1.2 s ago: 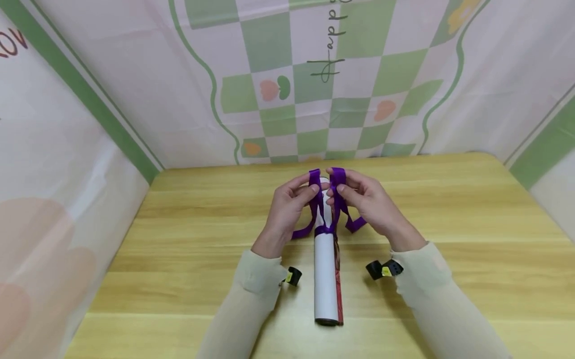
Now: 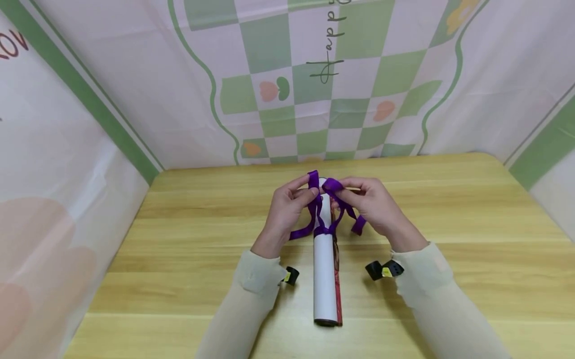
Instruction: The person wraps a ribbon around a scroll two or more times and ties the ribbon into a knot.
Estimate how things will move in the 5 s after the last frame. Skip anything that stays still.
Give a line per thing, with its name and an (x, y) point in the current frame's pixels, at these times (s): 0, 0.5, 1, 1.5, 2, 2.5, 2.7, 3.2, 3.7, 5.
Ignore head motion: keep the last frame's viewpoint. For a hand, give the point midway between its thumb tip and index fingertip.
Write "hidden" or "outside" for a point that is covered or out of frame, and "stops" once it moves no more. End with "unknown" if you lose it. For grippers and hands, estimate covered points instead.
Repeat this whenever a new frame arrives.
left hand: (328, 182) (326, 184) (331, 191) (341, 198) (332, 192) (340, 196) (344, 205) (332, 194) (329, 205) (288, 234)
right hand: (343, 190) (341, 182) (339, 193) (339, 190) (340, 191) (343, 191) (344, 191) (349, 192) (359, 203) (389, 221)

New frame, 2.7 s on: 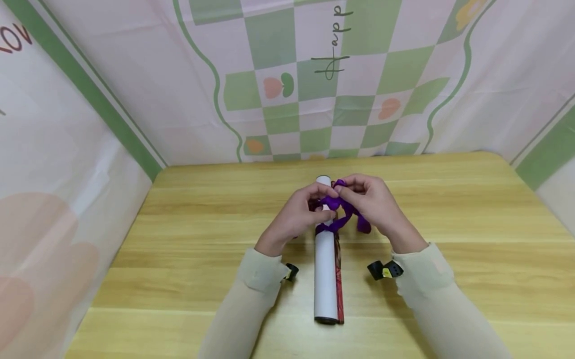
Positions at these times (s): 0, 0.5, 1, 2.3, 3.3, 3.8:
purple ribbon: (335, 216) (334, 216) (332, 218) (328, 225) stops
left hand: (348, 203) (336, 192) (332, 204) (291, 232) (281, 238) (283, 233)
right hand: (349, 189) (353, 190) (363, 201) (393, 220) stops

